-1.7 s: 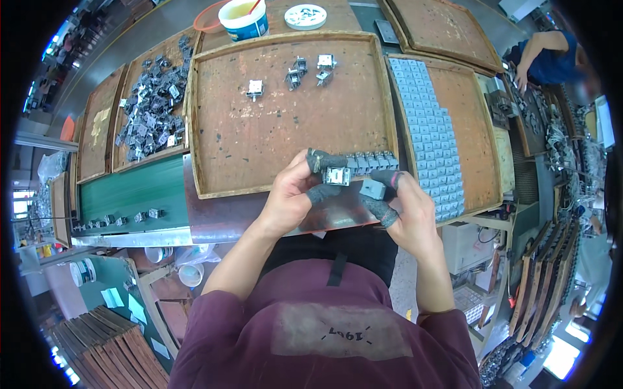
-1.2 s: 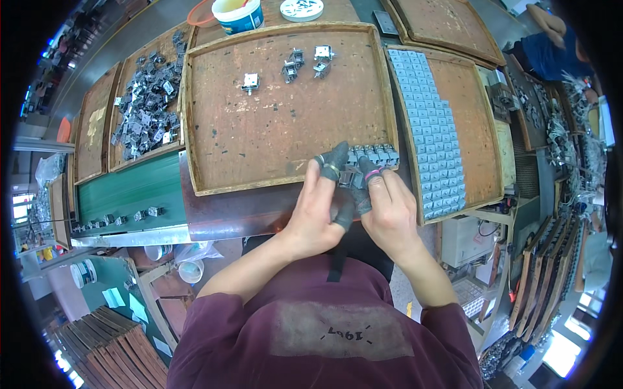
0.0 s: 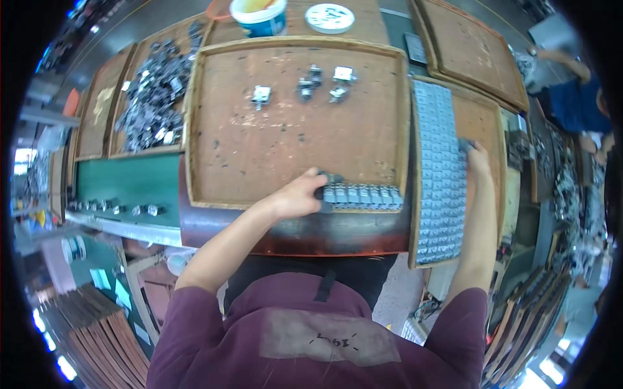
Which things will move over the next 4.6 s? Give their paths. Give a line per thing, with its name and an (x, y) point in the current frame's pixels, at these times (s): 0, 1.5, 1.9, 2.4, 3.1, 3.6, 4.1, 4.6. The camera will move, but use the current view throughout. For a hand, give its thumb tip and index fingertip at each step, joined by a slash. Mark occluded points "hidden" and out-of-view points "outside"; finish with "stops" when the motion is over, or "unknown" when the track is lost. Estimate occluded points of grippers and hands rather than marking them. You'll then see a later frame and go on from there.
metal switch mechanism: hidden (325, 252) (332, 236) (360, 233) (323, 187) (321, 193) stops
gray plastic cover: (463, 146) (342, 251) (343, 239) (366, 238) (325, 196) stops
metal switch mechanism: (261, 95) (261, 95) (261, 95) (261, 95) (261, 95) (264, 98) (311, 214) (335, 241)
gray plastic cover: hidden hidden hidden hidden (470, 159) (478, 166) (370, 221) (350, 242)
left hand: (311, 201)/(333, 182) (323, 247)/(337, 224) (342, 241)/(339, 200) (346, 245)/(358, 211) (305, 191)/(318, 170) (273, 110)/(263, 94) (315, 221)/(319, 186) (334, 253)/(346, 220)
right hand: (462, 142)/(460, 143) (344, 249)/(358, 234) (342, 245)/(358, 225) (348, 247)/(360, 226) (467, 153)/(465, 156) (487, 165)/(487, 156) (367, 225)/(381, 199) (359, 239)/(365, 230)

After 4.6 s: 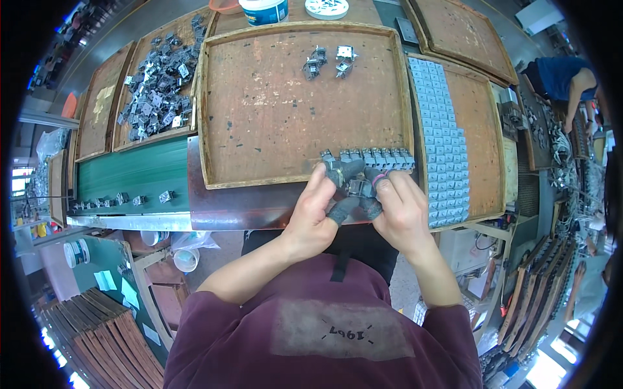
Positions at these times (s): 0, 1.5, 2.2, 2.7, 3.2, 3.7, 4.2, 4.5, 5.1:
metal switch mechanism: (354, 186) (322, 159) stops
gray plastic cover: (367, 189) (323, 166) stops
metal switch mechanism: (166, 196) (166, 196) (166, 196) (194, 182) (224, 167) (341, 194) (340, 183) (362, 196) (311, 159)
gray plastic cover: hidden (463, 132) (472, 128) (455, 162) (363, 179) (355, 195) (350, 192) (371, 200) (314, 167)
left hand: (351, 209)/(358, 174) (307, 173)/(326, 153) (320, 173)/(331, 149) (187, 184)/(180, 176) (230, 178)/(227, 156) (334, 207)/(344, 177) (345, 200)/(341, 156) (357, 216)/(363, 175) (296, 177)/(314, 156)
right hand: (372, 195)/(378, 182) (461, 130)/(460, 130) (480, 125)/(479, 119) (463, 156)/(463, 145) (369, 184)/(371, 162) (361, 199)/(366, 185) (347, 205)/(362, 180) (350, 216)/(361, 197) (458, 139)/(458, 139)

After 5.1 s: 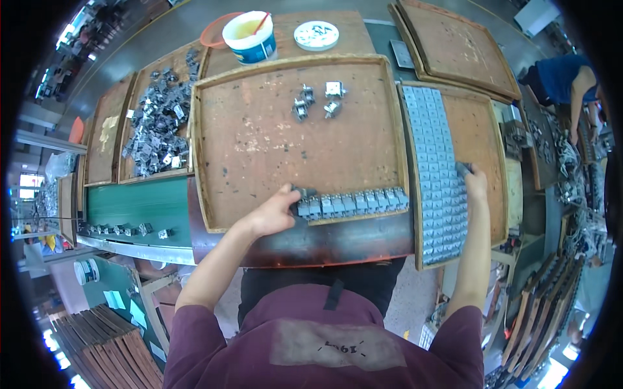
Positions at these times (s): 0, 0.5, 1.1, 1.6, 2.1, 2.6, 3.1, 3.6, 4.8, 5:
metal switch mechanism: (300, 109) (299, 109) (300, 194) (319, 240) (325, 231) (342, 248) (343, 243) (340, 239) (337, 226) (342, 230)
gray plastic cover: (461, 170) (467, 173) (380, 205) (343, 234) (340, 232) (353, 250) (353, 250) (347, 248) (362, 234) (361, 235)
left hand: (289, 218)/(308, 196) (310, 123)/(289, 106) (308, 207)/(304, 183) (306, 250)/(323, 226) (333, 244)/(330, 207) (350, 262)/(351, 222) (351, 261)/(349, 219) (339, 252)/(344, 212) (332, 240)/(342, 214) (333, 241)/(346, 216)
right hand: (458, 166)/(459, 165) (474, 163)/(475, 157) (371, 219)/(379, 195) (349, 246)/(350, 231) (331, 245)/(345, 225) (335, 263)/(352, 246) (330, 262)/(348, 243) (324, 261)/(344, 246) (358, 248)/(372, 229) (360, 249)/(370, 233)

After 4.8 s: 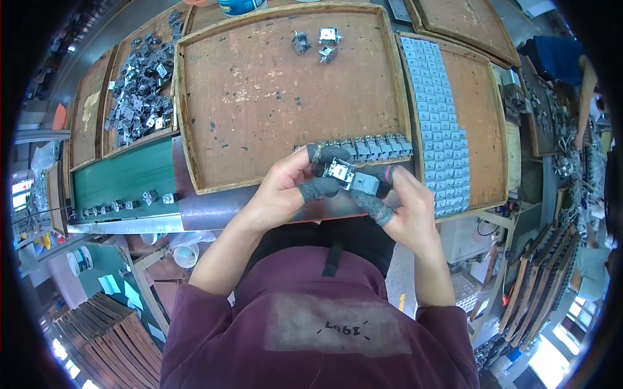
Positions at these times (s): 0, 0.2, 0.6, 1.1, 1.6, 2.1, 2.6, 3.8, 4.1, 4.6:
metal switch mechanism: (340, 171) (344, 176) (350, 172) (358, 193) (260, 151) hidden hidden (279, 148) stops
gray plastic cover: (365, 183) (364, 184) (362, 177) (366, 197) (264, 165) hidden hidden (279, 158) stops
metal switch mechanism: (168, 198) (168, 198) (168, 198) (168, 198) (168, 198) (168, 198) (168, 198) (291, 203) (312, 189) (322, 179)
gray plastic cover: hidden hidden hidden hidden hidden (471, 133) (479, 132) (330, 200) (336, 188) (333, 183)
left hand: (335, 186)/(344, 158) (336, 189)/(349, 160) (340, 200)/(352, 154) (358, 212)/(364, 168) (260, 166)/(271, 140) (270, 180)/(275, 136) (252, 177)/(246, 158) (291, 217)/(294, 180) (311, 204)/(315, 173) (329, 205)/(317, 153)
right hand: (363, 196)/(378, 175) (365, 198)/(375, 179) (366, 186)/(370, 169) (345, 208)/(361, 191) (467, 130)/(469, 130) (466, 129)/(464, 127) (490, 133)/(486, 122) (324, 214)/(340, 194) (343, 199)/(343, 180) (336, 195)/(345, 180)

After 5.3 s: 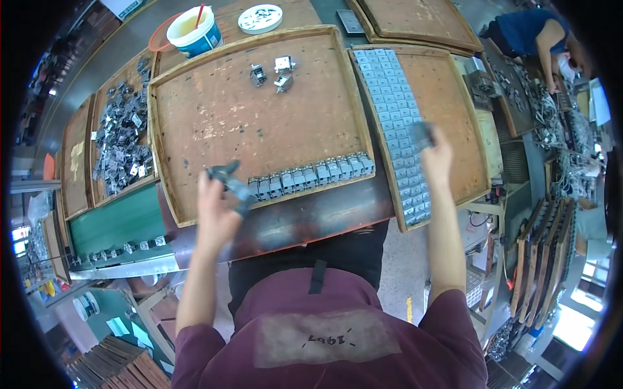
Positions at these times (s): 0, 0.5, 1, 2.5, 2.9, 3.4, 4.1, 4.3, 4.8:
metal switch mechanism: (230, 182) (243, 187) hidden (251, 180) stops
gray plastic cover: (240, 193) (248, 195) hidden (253, 190) stops
metal switch mechanism: (161, 240) (161, 240) (159, 234) (298, 225) (266, 199) (241, 186) hidden hidden hidden
gray plastic cover: hidden (446, 137) (428, 146) (310, 229) (279, 211) (244, 194) hidden hidden hidden
metal switch mechanism: hidden hidden hidden (154, 241) (154, 241) (154, 241) (168, 237) (167, 235) (166, 223)
gray plastic cover: hidden hidden hidden hidden hidden (446, 149) (413, 162) (393, 167) (354, 192)
left hand: (246, 198)/(240, 168) (239, 201)/(247, 180) (166, 232)/(161, 228) (314, 236)/(301, 193) (280, 216)/(275, 183) (237, 204)/(245, 179) (169, 242)/(166, 232) (171, 245)/(162, 230) (178, 219)/(167, 203)
right hand: (413, 138)/(413, 132) (442, 132)/(441, 132) (435, 138)/(434, 125) (298, 240)/(317, 210) (361, 189)/(363, 170) (443, 145)/(444, 143) (419, 155)/(418, 140) (402, 159)/(401, 144) (360, 182)/(362, 163)

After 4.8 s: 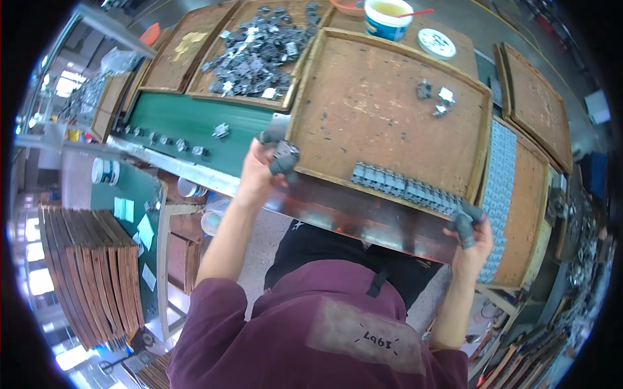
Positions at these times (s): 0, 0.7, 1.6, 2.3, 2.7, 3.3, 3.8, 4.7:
metal switch mechanism: (286, 153) (417, 216) (402, 193) hidden hidden hidden (352, 162) (352, 162)
gray plastic cover: (458, 223) (419, 223) (395, 206) hidden hidden hidden (349, 171) (349, 171)
metal switch mechanism: (221, 130) (221, 130) (221, 130) (221, 130) (231, 134) (377, 176) (435, 220) (434, 207)
gray plastic cover: hidden hidden hidden (509, 240) (516, 232) (431, 220) (421, 228) (422, 216)
left hand: (289, 157)/(283, 138) (408, 234)/(420, 202) (393, 213)/(410, 189) (305, 146)/(314, 129) (232, 142)/(230, 132) (349, 171)/(361, 156) (402, 230)/(415, 204) (402, 218)/(415, 199)
right hand: (461, 218)/(467, 205) (424, 231)/(436, 218) (450, 232)/(457, 219) (509, 238)/(508, 237) (520, 233)/(524, 225) (428, 222)/(440, 207) (417, 237)/(431, 219) (425, 228)/(433, 215)

